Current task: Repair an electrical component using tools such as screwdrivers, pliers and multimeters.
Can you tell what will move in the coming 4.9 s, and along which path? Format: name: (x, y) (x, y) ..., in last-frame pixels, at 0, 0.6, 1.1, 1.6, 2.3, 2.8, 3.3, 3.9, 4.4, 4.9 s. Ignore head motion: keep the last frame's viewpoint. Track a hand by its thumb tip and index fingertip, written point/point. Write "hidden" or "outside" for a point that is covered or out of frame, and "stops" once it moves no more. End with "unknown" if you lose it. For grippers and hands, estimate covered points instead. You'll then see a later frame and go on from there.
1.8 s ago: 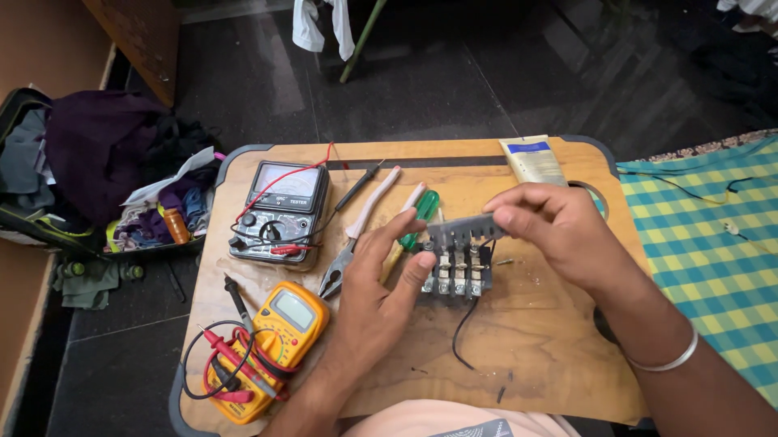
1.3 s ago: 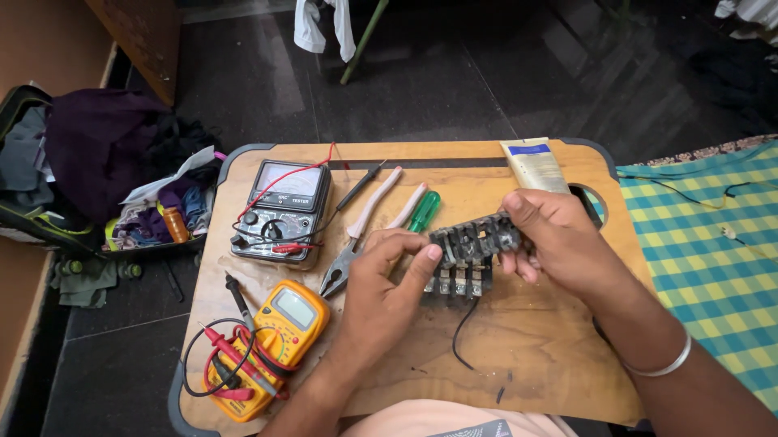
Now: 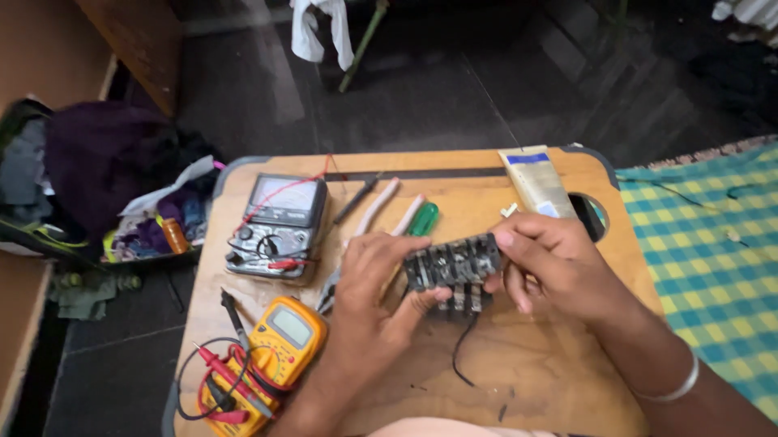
dark grey ribbed contactor cover: (452, 262) (465, 272) (392, 223) (397, 231) (403, 236) (412, 241) (419, 245) (424, 251) (433, 255) (421, 242)
green screwdriver handle: (422, 221) (422, 221) (423, 237) (455, 216) (717, 309) (674, 283) (678, 202) (689, 285) (713, 299) (726, 251)
yellow-sleeved screwdriver shaft: hidden hidden (396, 278) (415, 249) (560, 259) (515, 252) (543, 225) (525, 258) (548, 272) (613, 227)
left hand: (445, 293)/(423, 243) (456, 300)/(432, 244) (393, 250)/(362, 215) (398, 255)/(369, 219) (404, 261)/(378, 225) (403, 267)/(387, 230) (412, 269)/(394, 232) (407, 278)/(402, 236) (410, 282)/(409, 240) (421, 267)/(401, 228)
right hand: (509, 235)/(490, 250) (526, 244)/(504, 258) (441, 231)/(424, 218) (463, 227)/(455, 213) (684, 309)/(705, 295) (613, 267)/(608, 262) (649, 190)/(648, 207) (616, 261)/(617, 260) (650, 274)/(652, 273) (751, 240)/(732, 251)

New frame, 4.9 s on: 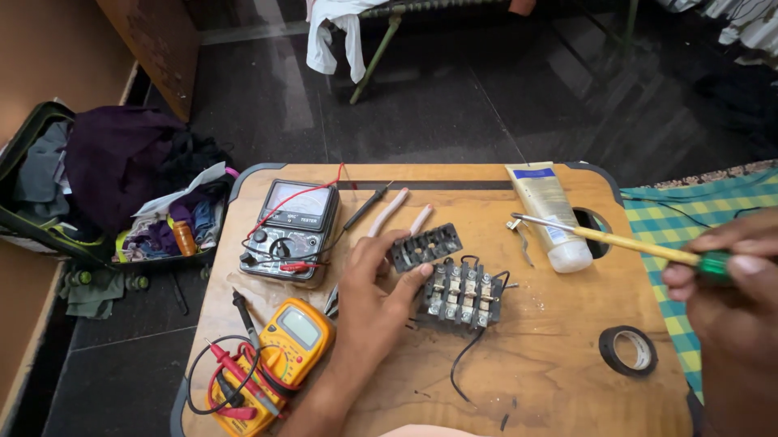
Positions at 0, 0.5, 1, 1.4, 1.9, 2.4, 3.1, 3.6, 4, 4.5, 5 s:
dark grey ribbed contactor cover: (425, 246) (442, 228) (450, 232) (460, 236) (460, 236) (460, 236) (453, 236) (450, 237) (450, 238) (448, 238) (450, 244)
green screwdriver handle: (722, 267) (681, 299) (639, 287) (688, 281) (536, 271) (531, 296) (537, 280) (640, 221) (633, 233) (603, 268) (557, 322)
yellow-sleeved screwdriver shaft: (610, 239) (562, 216) (552, 251) (423, 231) (351, 223) (402, 237) (446, 209) (516, 193) (523, 232) (502, 249) (487, 267)
left hand: (425, 271)/(407, 232) (436, 246)/(431, 213) (531, 271)/(544, 233) (496, 257)/(424, 234) (293, 185)/(346, 241) (349, 202)/(400, 257) (433, 188)/(452, 229) (441, 261)/(433, 209) (441, 262)/(434, 219) (437, 258)/(433, 213) (435, 263)/(435, 226)
right hand: (745, 257)/(726, 267) (601, 264)/(628, 252) (606, 291)/(582, 267) (705, 266)/(626, 237) (532, 277)/(534, 260) (505, 300)/(529, 293) (520, 285)/(538, 240) (611, 226)/(626, 202) (603, 224)/(625, 214) (566, 258)/(596, 248) (520, 312)/(555, 303)

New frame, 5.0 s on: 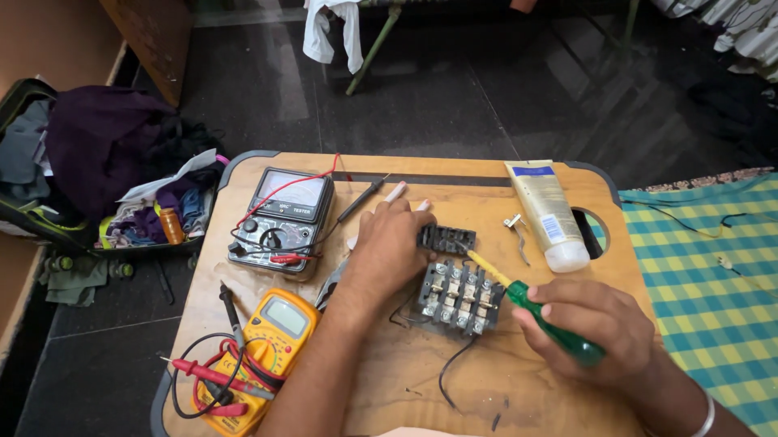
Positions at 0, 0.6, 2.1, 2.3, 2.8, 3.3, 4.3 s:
dark grey ribbed contactor cover: (446, 239) (447, 229) (446, 230) (446, 230) (456, 200) (451, 189) (427, 188)
green screwdriver handle: (556, 323) (564, 284) (603, 304) (632, 278) (562, 240) (501, 206) (533, 207)
yellow-sleeved screwdriver shaft: (485, 265) (487, 243) (504, 246) (513, 240) (597, 239) hidden hidden
left hand: (430, 258)/(432, 220) (448, 250)/(429, 217) (445, 251)/(428, 216) (442, 251)/(432, 218) (450, 228)/(438, 188) (446, 221)/(430, 178) (432, 214)/(407, 180)
right hand: (517, 311)/(554, 303) (528, 281)/(561, 268) (564, 287)/(599, 281) (592, 262)/(635, 254) (609, 193)/(634, 192) (452, 196)/(464, 178) (488, 190)/(511, 194)

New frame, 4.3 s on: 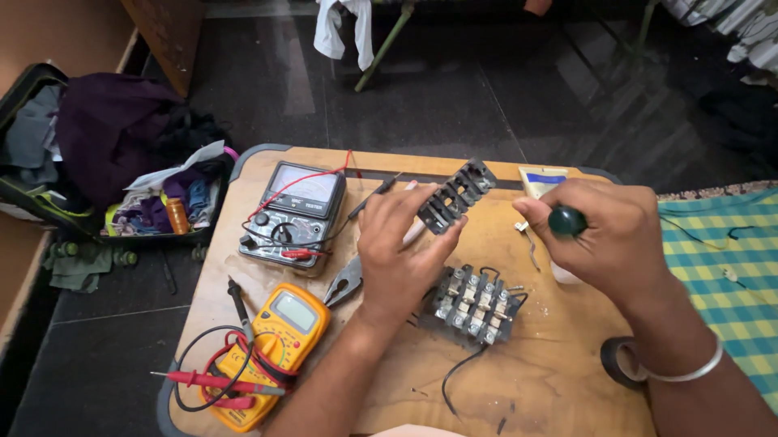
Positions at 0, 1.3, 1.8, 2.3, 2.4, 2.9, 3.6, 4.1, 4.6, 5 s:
dark grey ribbed contactor cover: (456, 197) (411, 196) (414, 196) (420, 198) (422, 199) (422, 199) (425, 198) (430, 203) (426, 199) (421, 195)
green screwdriver handle: (565, 221) (667, 241) (653, 247) (643, 213) (643, 210) (689, 203) (487, 219) (483, 217) (518, 204) (531, 222)
yellow-sleeved screwdriver shaft: hidden (520, 208) (515, 206) (527, 198) (529, 197) (589, 170) hidden hidden hidden hidden
left hand: (459, 222)/(436, 188) (432, 213)/(405, 164) (434, 213)/(418, 170) (439, 218)/(423, 173) (439, 221)/(425, 174) (439, 224)/(426, 175) (444, 218)/(427, 175) (441, 218)/(431, 178) (442, 220)/(427, 177) (441, 216)/(422, 170)
right hand: (519, 201)/(542, 206) (672, 247)/(631, 229) (645, 245)/(618, 229) (665, 214)/(627, 210) (668, 210)/(632, 207) (696, 203)/(669, 204) (443, 216)/(457, 194) (448, 210)/(456, 195) (481, 197)/(489, 192) (488, 196)/(508, 205)

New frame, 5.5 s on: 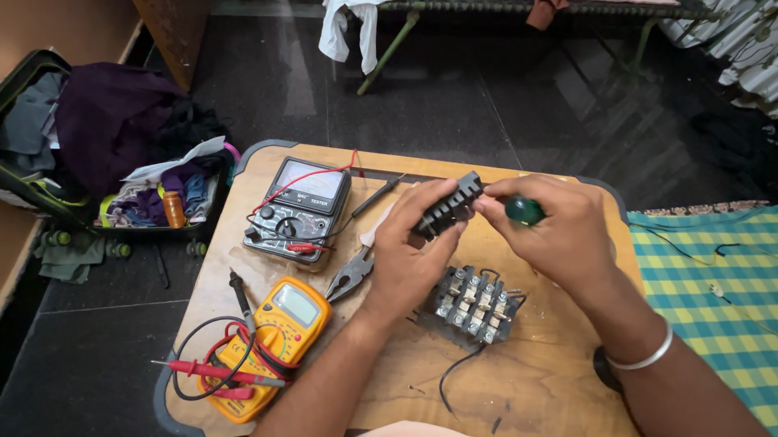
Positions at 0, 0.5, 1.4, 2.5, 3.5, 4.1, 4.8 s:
dark grey ribbed contactor cover: (449, 205) (462, 221) (447, 206) (439, 205) (446, 209) (460, 218) (441, 203)
green screwdriver handle: (523, 210) (523, 213) (532, 198) (673, 240) (654, 263) (670, 182) (707, 180)
yellow-sleeved screwdriver shaft: hidden hidden hidden (523, 218) (514, 229) (530, 209) (573, 200)
left hand: (459, 224)/(449, 179) (464, 236)/(469, 201) (463, 228)/(452, 179) (455, 224)/(436, 192) (460, 228)/(443, 195) (464, 240)/(466, 207) (452, 224)/(433, 193)
right hand: (479, 201)/(494, 191) (487, 215)/(497, 199) (500, 194)/(503, 181) (676, 270)/(628, 215) (592, 284)/(609, 239) (618, 204)/(663, 165) (730, 182)/(692, 191)

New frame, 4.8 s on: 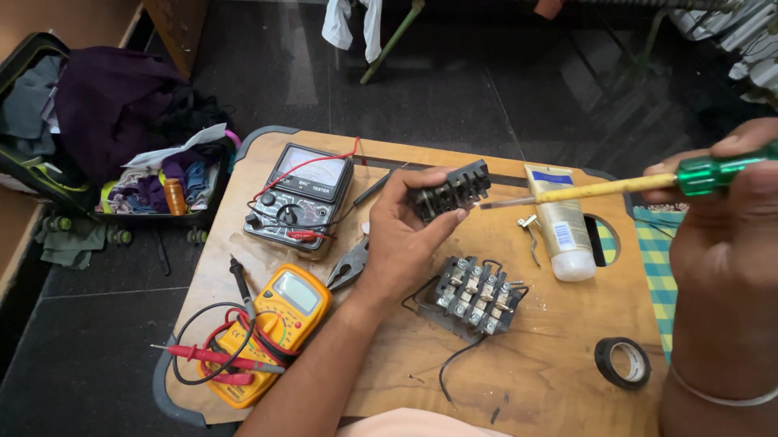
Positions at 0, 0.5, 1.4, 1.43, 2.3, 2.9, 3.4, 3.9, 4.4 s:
dark grey ribbed contactor cover: (450, 192) (429, 176) (437, 190) (440, 189) (464, 205) (480, 214) (472, 210) (473, 208) (465, 200)
green screwdriver handle: (727, 171) (703, 161) (746, 211) (743, 206) (675, 341) (744, 150) (709, 231) (688, 259) (711, 292)
yellow-sleeved screwdriver shaft: (586, 191) (548, 206) (606, 200) (603, 198) (517, 250) (615, 192) (567, 226) (544, 232) (573, 237)
left hand: (460, 213)/(442, 181) (439, 186)/(420, 161) (458, 204)/(425, 176) (460, 205)/(427, 176) (474, 231)/(461, 189) (491, 250)/(478, 207) (487, 243)/(473, 202) (486, 238)/(477, 198) (477, 224)/(461, 188)
right hand: (752, 174)/(711, 183) (679, 158)/(702, 139) (718, 205)/(698, 215) (730, 205)/(700, 210) (630, 302)/(643, 267) (767, 168)/(716, 178) (701, 249)/(683, 231) (633, 245)/(641, 233) (636, 305)/(679, 299)

